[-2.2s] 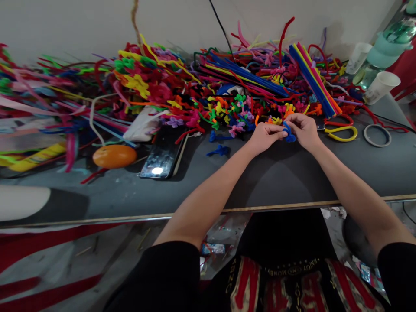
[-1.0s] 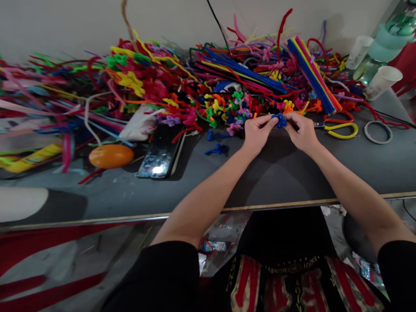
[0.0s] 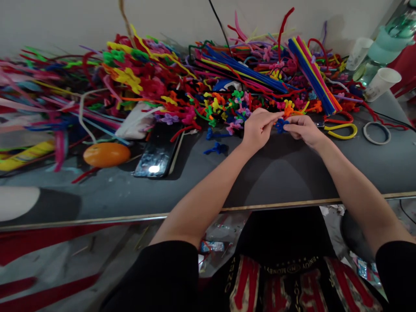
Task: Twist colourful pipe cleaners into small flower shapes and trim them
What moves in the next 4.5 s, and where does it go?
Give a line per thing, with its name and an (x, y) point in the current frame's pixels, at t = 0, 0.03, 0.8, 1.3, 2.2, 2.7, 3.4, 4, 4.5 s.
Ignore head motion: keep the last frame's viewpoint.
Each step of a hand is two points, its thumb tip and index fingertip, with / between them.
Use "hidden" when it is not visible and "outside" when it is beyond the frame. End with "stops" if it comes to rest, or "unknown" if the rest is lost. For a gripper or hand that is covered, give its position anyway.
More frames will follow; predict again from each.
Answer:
blue pipe cleaner flower: (281, 126) (281, 126) (289, 138) (285, 129) (287, 125) (287, 125) (281, 124) (281, 121) (280, 120)
left hand: (279, 118)/(285, 116) (279, 119)/(285, 118) (288, 137)/(290, 137) (279, 125)/(276, 132) (281, 125)/(280, 124) (281, 124)/(277, 127) (279, 115)/(279, 115) (277, 117)/(279, 118) (279, 118)/(277, 122)
right hand: (280, 127)/(284, 129) (281, 128)/(286, 130) (288, 142)/(293, 140) (284, 132)/(283, 131) (284, 129)/(283, 128) (282, 128)/(281, 128) (281, 126)/(283, 129) (283, 117)/(286, 124) (282, 119)/(284, 122)

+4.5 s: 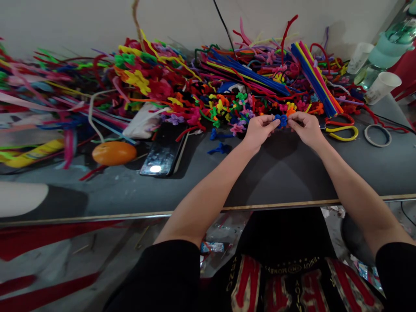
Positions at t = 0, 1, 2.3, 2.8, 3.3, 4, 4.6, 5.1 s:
right hand: (284, 120)/(286, 123) (280, 127)/(280, 112) (284, 120)/(283, 118) (283, 124)/(283, 123) (282, 127)/(283, 127) (284, 123)/(283, 123) (283, 125)/(282, 122) (290, 114)/(287, 124)

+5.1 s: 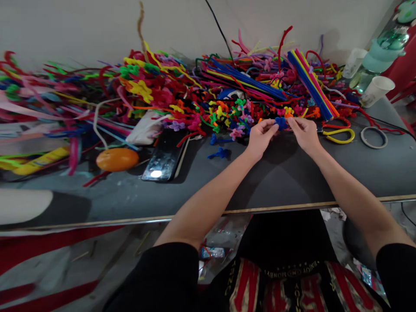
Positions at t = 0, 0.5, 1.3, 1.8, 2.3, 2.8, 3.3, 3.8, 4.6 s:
blue pipe cleaner flower: (281, 123) (280, 124) (267, 110) (265, 112) (268, 116) (269, 117) stops
scissors with red and yellow handles: (324, 130) (324, 130) (329, 136) (300, 125) stops
left hand: (280, 125)/(277, 125) (277, 124)/(275, 122) (263, 111)/(263, 113) (264, 116)/(263, 117) (268, 121)/(264, 123) (269, 119)/(266, 122) (269, 120)/(266, 122) (268, 122)/(265, 123) (268, 125)/(265, 125)
right hand: (286, 120)/(284, 128) (342, 134)/(340, 121) (333, 144)/(341, 144) (292, 137)/(306, 118) (293, 132)/(304, 112) (294, 133)/(304, 112) (296, 132)/(301, 114) (294, 134)/(303, 111) (294, 134)/(304, 115)

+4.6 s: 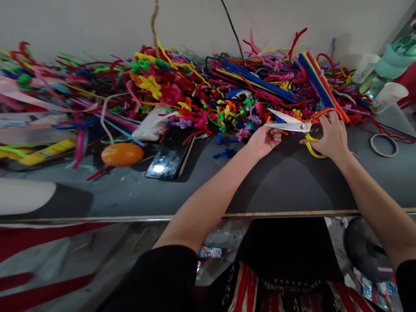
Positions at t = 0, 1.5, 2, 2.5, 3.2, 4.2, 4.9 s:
blue pipe cleaner flower: (278, 120) hidden hidden hidden (285, 127) stops
scissors with red and yellow handles: (309, 127) (310, 129) (310, 129) (311, 129) (326, 123) (325, 126) (331, 131)
right hand: (301, 136)/(313, 117) (301, 139)/(311, 115) (301, 138)/(310, 117) (303, 136)/(310, 117) (324, 135)/(331, 130) (305, 132)/(303, 125) (320, 133)/(321, 126)

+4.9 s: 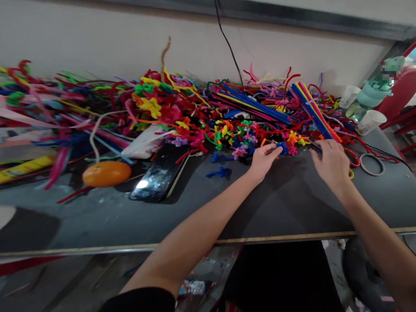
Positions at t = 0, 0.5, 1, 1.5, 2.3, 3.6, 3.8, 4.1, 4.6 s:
blue pipe cleaner flower: (282, 148) (281, 146) (280, 147) (280, 148) (281, 149) (284, 155) (284, 155) (284, 157) (284, 150)
left hand: (283, 147)/(280, 153) (283, 146)/(276, 152) (283, 148)/(280, 151) (282, 148)/(280, 151) (283, 149)/(280, 153) (289, 152)/(284, 158) (289, 153)/(283, 160) (290, 155)/(284, 159) (287, 151)/(283, 156)
right hand: (313, 152)/(314, 146) (285, 148)/(284, 146) (283, 148)/(282, 147) (282, 148)/(281, 148) (284, 148)/(282, 150) (286, 152)/(284, 150) (286, 154)/(284, 152) (285, 155)/(284, 154) (287, 148)/(283, 146)

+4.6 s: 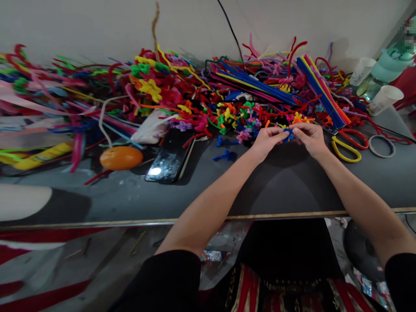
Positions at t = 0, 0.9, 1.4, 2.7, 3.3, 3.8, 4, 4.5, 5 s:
left hand: (292, 133)/(288, 138) (287, 131)/(286, 124) (288, 126)/(286, 131) (295, 136)/(290, 142) (291, 140)/(287, 144) (287, 129)/(285, 127) (286, 127)/(284, 127) (290, 129)/(288, 133) (290, 135)/(287, 139)
right hand: (292, 130)/(288, 129) (290, 129)/(290, 130) (292, 127)/(289, 128) (295, 134)/(291, 137) (289, 141)/(288, 137) (287, 133)/(289, 131) (285, 135)/(287, 132) (290, 130)/(289, 128) (289, 137)/(289, 135)

